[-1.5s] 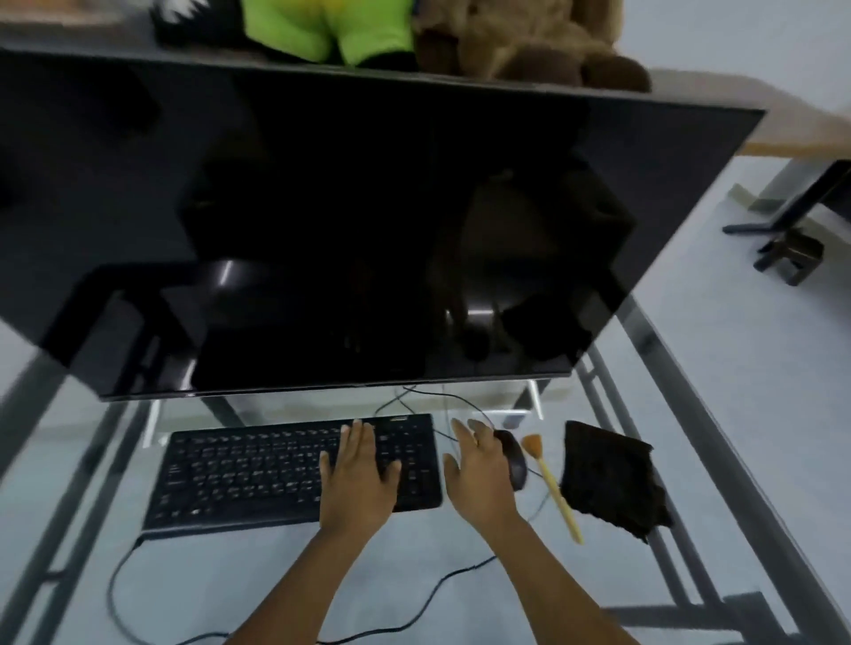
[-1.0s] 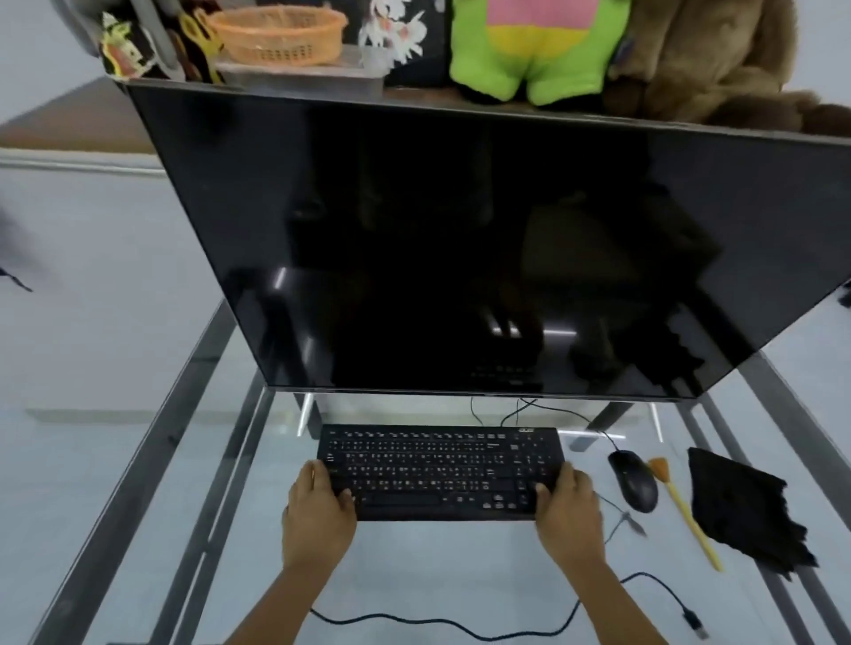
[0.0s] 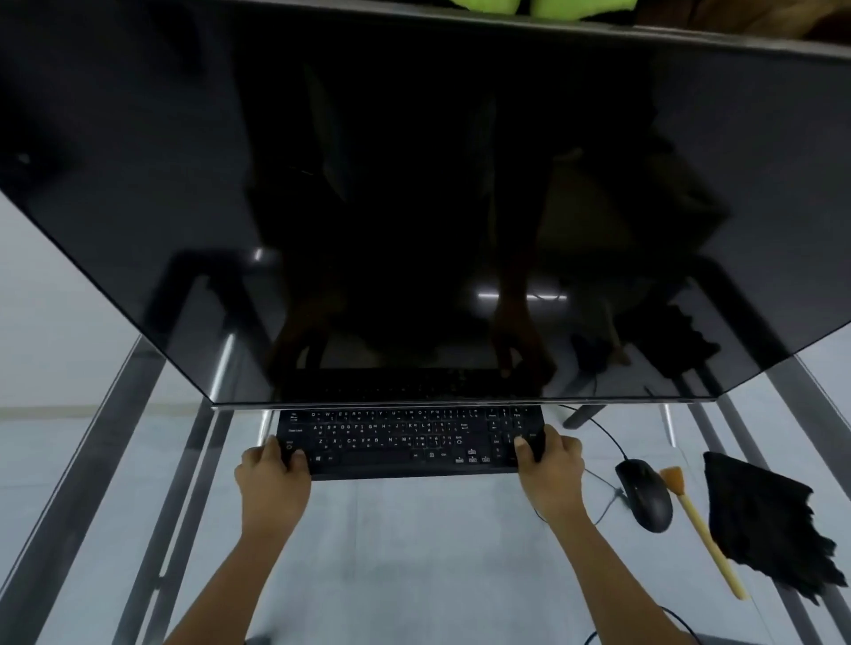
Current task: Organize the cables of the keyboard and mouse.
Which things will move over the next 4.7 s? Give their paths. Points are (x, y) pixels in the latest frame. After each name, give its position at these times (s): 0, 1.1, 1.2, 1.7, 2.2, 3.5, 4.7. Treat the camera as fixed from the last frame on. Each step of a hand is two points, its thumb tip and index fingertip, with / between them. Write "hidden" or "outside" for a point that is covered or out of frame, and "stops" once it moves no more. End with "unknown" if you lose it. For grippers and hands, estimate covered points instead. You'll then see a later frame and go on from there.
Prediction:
black wired mouse: (645, 495) (638, 429) (641, 427) (649, 435) stops
black USB cable: (672, 614) (672, 614) (672, 614) (672, 614) outside hidden hidden
left hand: (292, 457)/(287, 465) (540, 469)/(516, 436) (539, 471)/(516, 434) (443, 473)/(428, 447) (275, 558)/(259, 583) unknown
right hand: (520, 442)/(534, 440) (641, 451)/(651, 425) (645, 443)/(656, 420) (603, 475)/(609, 441) (416, 514)/(405, 478) (601, 288)/(515, 298) unknown

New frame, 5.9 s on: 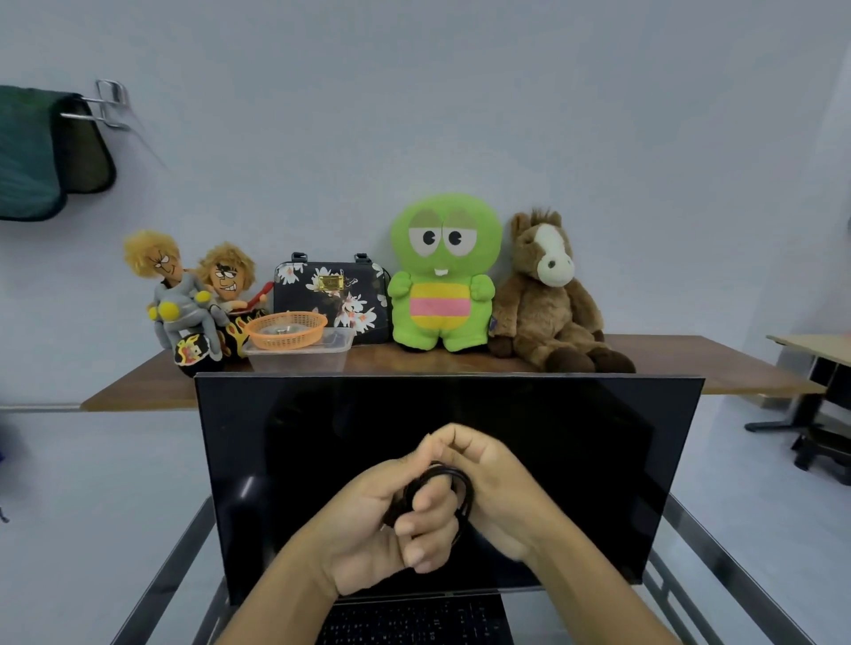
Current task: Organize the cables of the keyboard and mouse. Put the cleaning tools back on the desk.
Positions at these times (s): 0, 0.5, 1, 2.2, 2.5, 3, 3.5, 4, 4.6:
black USB cable: (436, 499) (435, 491) (451, 506) (500, 515) (534, 535) (593, 623) (553, 637) (546, 635) (535, 604)
left hand: (442, 434)/(423, 509) (443, 438)/(424, 481) (446, 483)/(472, 461) (485, 519)/(506, 483) (513, 513)/(531, 489) (589, 605)/(596, 602) outside outside/(508, 640) outside/(504, 635)
right hand: (424, 443)/(420, 461) (451, 469)/(438, 459) (469, 477)/(446, 483) (510, 489)/(486, 491) (548, 516)/(523, 516) (599, 602)/(601, 614) outside/(570, 641) outside outside/(536, 631)

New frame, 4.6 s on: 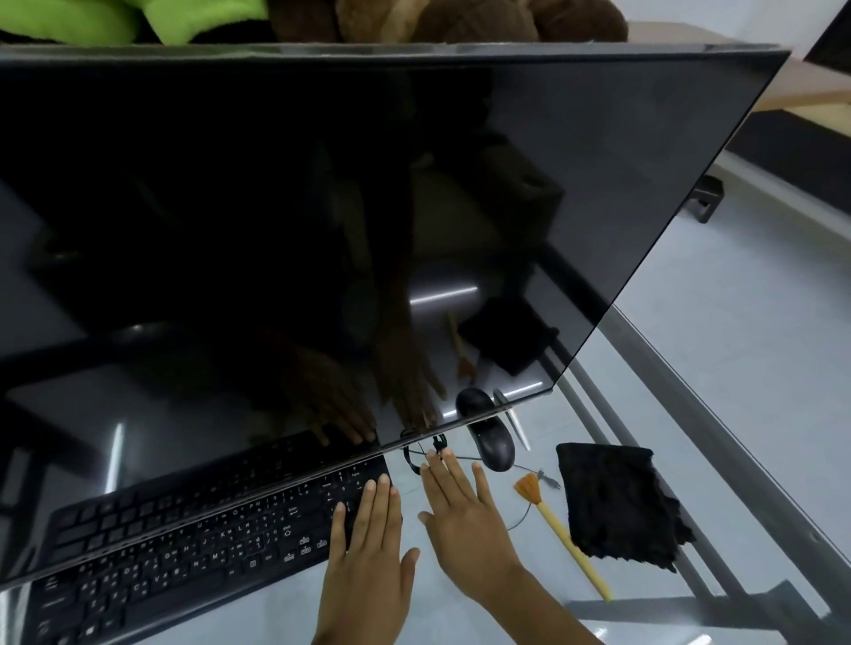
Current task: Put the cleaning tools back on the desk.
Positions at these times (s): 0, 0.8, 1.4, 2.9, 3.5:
yellow-handled brush: (562, 536) (524, 543) (586, 475) (535, 133) (547, 117)
black cleaning cloth: (620, 504) (618, 499) (767, 489) (778, 34) (766, 24)
left hand: (412, 533)/(388, 495) (556, 494)/(542, 502) (663, 452)/(650, 482) (633, 41)/(631, 70) outside/(630, 6)
right hand: (424, 515)/(428, 476) (637, 489)/(660, 469) (751, 444)/(738, 434) (729, 13)/outside (721, 12)/(701, 36)

